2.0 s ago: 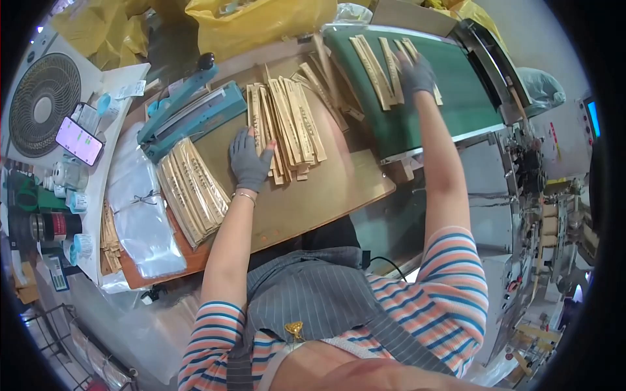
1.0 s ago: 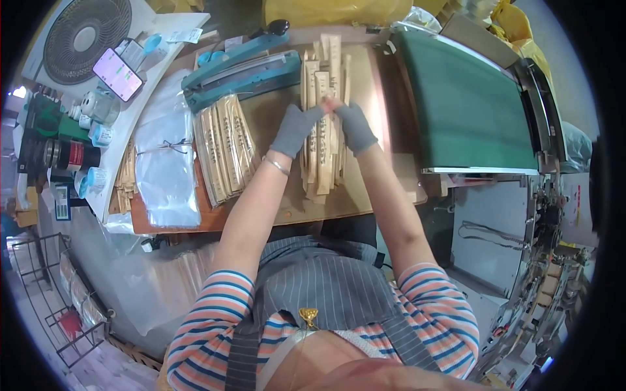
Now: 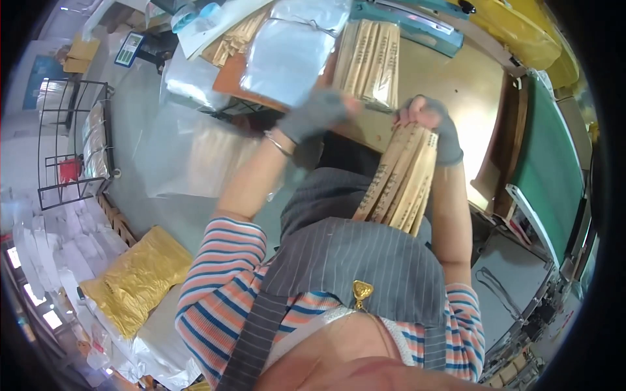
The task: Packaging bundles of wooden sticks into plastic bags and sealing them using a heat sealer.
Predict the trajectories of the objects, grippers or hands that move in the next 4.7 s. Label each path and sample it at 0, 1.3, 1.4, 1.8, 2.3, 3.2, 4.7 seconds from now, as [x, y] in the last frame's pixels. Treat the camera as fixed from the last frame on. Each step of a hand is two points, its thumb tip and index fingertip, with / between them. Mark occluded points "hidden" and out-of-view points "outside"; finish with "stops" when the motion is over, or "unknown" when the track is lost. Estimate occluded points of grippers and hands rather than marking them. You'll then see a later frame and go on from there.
sealed pack of paper-sleeved sticks: [370, 63] [370, 63] [370, 63] [370, 63] [370, 63] [370, 63] [217, 102]
bundle of paper-sleeved sticks: [401, 178] [419, 182] [419, 184] [498, 113] [489, 118] [406, 52] [188, 91]
small clear plastic bag: hidden [445, 136] [431, 155] [496, 119] [491, 118] [407, 47] [188, 91]
teal heat sealer lever: [425, 5] [425, 5] [425, 5] [425, 5] [425, 5] outside outside
large translucent plastic sack: [215, 158] [215, 158] [215, 158] [215, 158] [215, 158] [215, 158] [201, 162]
left hand: [354, 109]/[354, 113] [411, 178]/[389, 173] [396, 207]/[374, 199] [450, 52]/[443, 48] [469, 56]/[463, 53] [401, 37]/[395, 38] [141, 152]/[132, 164]
right hand: [422, 114]/[416, 120] [440, 180]/[414, 153] [424, 191]/[404, 177] [525, 106]/[527, 94] [523, 112]/[523, 107] outside [220, 60]/[215, 63]

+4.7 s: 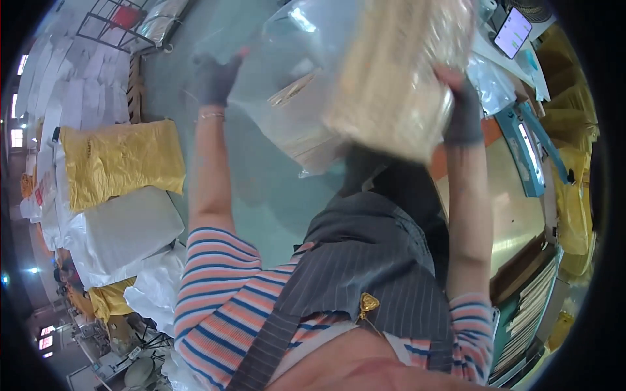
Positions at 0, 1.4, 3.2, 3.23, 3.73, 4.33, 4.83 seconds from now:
bundle of paper-sleeved sticks: [409, 64] [313, 93] stops
small clear plastic bag: [409, 64] [313, 93] stops
bundle of paper-sleeved sticks: hidden [533, 234] [530, 231] [531, 232] [542, 245] [537, 245] [570, 249]
large translucent plastic sack: [289, 108] [315, 107] [324, 104] stops
left hand: [237, 51]/[215, 54] [230, 87]/[226, 107] [492, 190]/[500, 171] [495, 195]/[502, 176] [502, 214]/[513, 196] [520, 206]/[510, 191] [528, 232]/[535, 207]
right hand: [442, 68]/[416, 55] [381, 104]/[388, 95] [518, 231]/[525, 243] [519, 232]/[525, 243] [530, 314]/[522, 327] [532, 236]/[524, 249] [534, 228]/[535, 217]

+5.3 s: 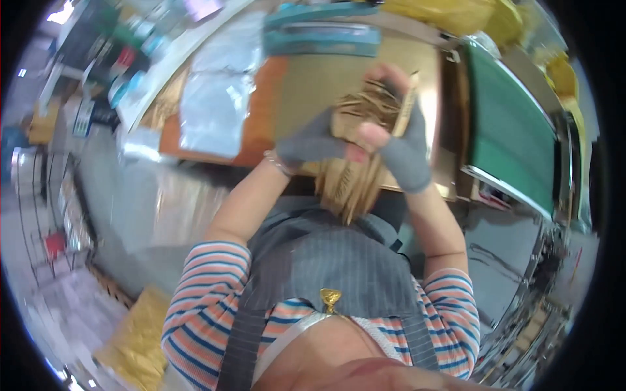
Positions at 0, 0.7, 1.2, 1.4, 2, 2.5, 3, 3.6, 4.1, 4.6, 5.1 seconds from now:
bundle of paper-sleeved sticks: [360, 142] [303, 220] [338, 224] [342, 213] [363, 209] [377, 109] [337, 95] [329, 75] [322, 76] [288, 90] [288, 90]
small clear plastic bag: hidden hidden [296, 123] [307, 95] [364, 187] [381, 99] [341, 90] [330, 74] [322, 74] [288, 90] [288, 90]
teal heat sealer lever: [321, 12] [321, 12] [321, 12] [321, 12] [321, 12] [321, 12] [321, 12] [321, 26] [327, 12] stops
left hand: [365, 156]/[374, 116] [212, 106]/[212, 109] [266, 69]/[277, 85] [371, 109]/[356, 117] [353, 161]/[347, 152] [347, 39]/[342, 42] [352, 86]/[349, 67] [327, 53]/[325, 58] [317, 55]/[314, 57] [213, 1]/[194, 4] [199, 20]/[180, 21]
right hand: [359, 124]/[376, 67] [327, 131]/[309, 118] [358, 137]/[343, 111] [343, 126]/[328, 107] [380, 155]/[388, 152] [441, 72]/[441, 69] [375, 32]/[387, 41] [369, 15]/[377, 18] [380, 33]/[389, 29] [354, 124]/[367, 103] unknown

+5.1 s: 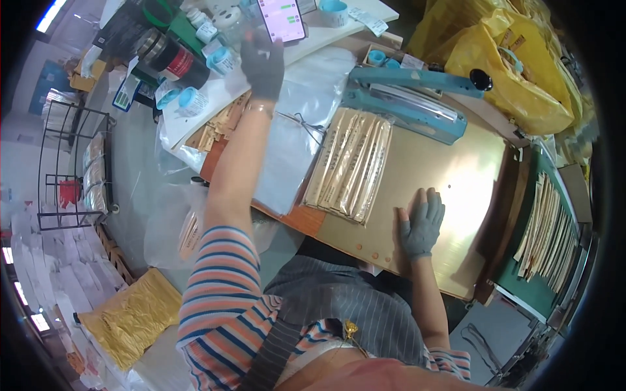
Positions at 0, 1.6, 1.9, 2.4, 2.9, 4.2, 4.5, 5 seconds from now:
bundle of paper-sleeved sticks: hidden [490, 231] [490, 213] [473, 191] [473, 200] [476, 198] [477, 198] [471, 193]
small clear plastic bag: hidden [374, 244] [391, 221] [410, 142] [407, 137] [406, 140] [409, 143] [409, 159]
left hand: [276, 44]/[252, 38] [342, 246]/[356, 258] [388, 204]/[402, 176] [452, 180]/[443, 155] [444, 167]/[438, 143] [441, 176]/[436, 151] [445, 181]/[439, 154] [455, 159]/[435, 147]

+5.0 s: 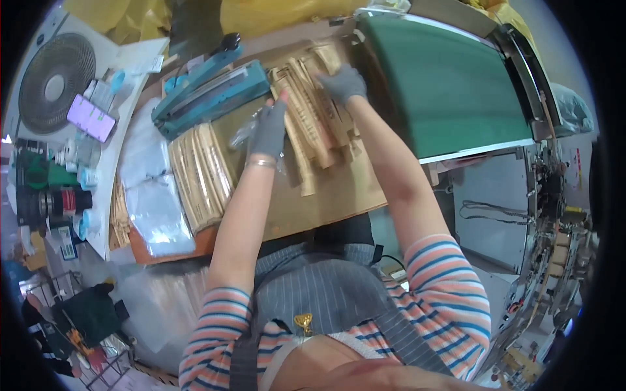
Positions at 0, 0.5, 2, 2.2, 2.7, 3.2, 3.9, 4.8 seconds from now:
bundle of paper-sleeved sticks: [315, 109] [271, 123] [289, 258] [317, 229] [255, 152] [276, 176] [245, 165] [231, 144]
small clear plastic bag: [248, 132] [211, 105] [276, 232] [313, 211] [265, 138] [283, 157] [247, 154] [232, 139]
teal heat sealer lever: [196, 81] [196, 81] [196, 81] [196, 81] [196, 81] [196, 81] [211, 71] [207, 87]
left hand: [280, 97]/[269, 102] [288, 175]/[252, 103] [300, 274]/[287, 273] [290, 221]/[282, 219] [208, 134]/[207, 137] [214, 149]/[220, 145] [235, 143]/[240, 139] [216, 124]/[217, 120]
right hand: [311, 77]/[341, 73] [285, 164]/[277, 108] [289, 183]/[270, 168] [309, 182]/[304, 163] [282, 111]/[286, 106] [332, 99]/[331, 96] [240, 23]/[257, 22] [238, 55]/[252, 45]

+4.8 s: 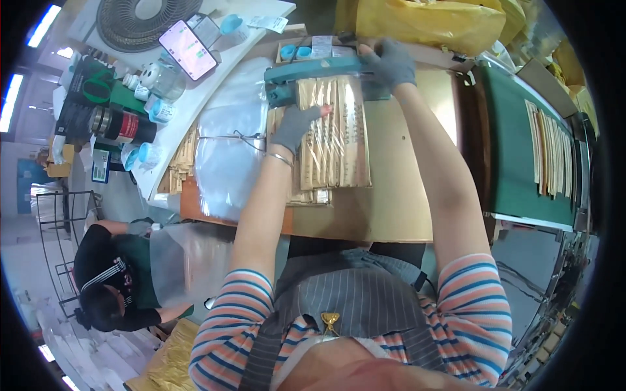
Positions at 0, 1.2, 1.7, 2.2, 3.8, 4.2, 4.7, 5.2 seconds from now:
bundle of paper-sleeved sticks: [298, 186] [184, 230] [202, 264] [200, 245] hidden hidden hidden hidden
small clear plastic bag: [298, 186] [184, 230] [202, 264] [200, 245] hidden hidden hidden hidden
bundle of paper-sleeved sticks: [333, 133] [171, 219] [195, 263] [195, 242] hidden hidden hidden hidden
small clear plastic bag: [333, 129] [171, 219] [195, 263] [195, 242] hidden hidden hidden hidden
bundle of paper-sleeved sticks: hidden hidden [460, 135] [460, 135] [430, 139] [431, 135] [425, 132] [402, 146]
teal heat sealer lever: [323, 68] [335, 60] stops
large translucent plastic sack: [191, 262] [191, 262] [213, 260] [216, 248] hidden hidden hidden hidden
left hand: [326, 108]/[323, 104] [157, 285]/[158, 280] [180, 298]/[189, 301] [225, 302]/[216, 292] [386, 148]/[379, 125] [390, 154]/[381, 127] [396, 145]/[382, 121] [405, 124]/[400, 128]
right hand: [366, 51]/[377, 47] [186, 244]/[177, 218] [205, 262]/[185, 246] [362, 180]/[373, 164] [552, 170]/[560, 182] [554, 170]/[566, 189] [478, 130]/[486, 117] [406, 125]/[402, 123]

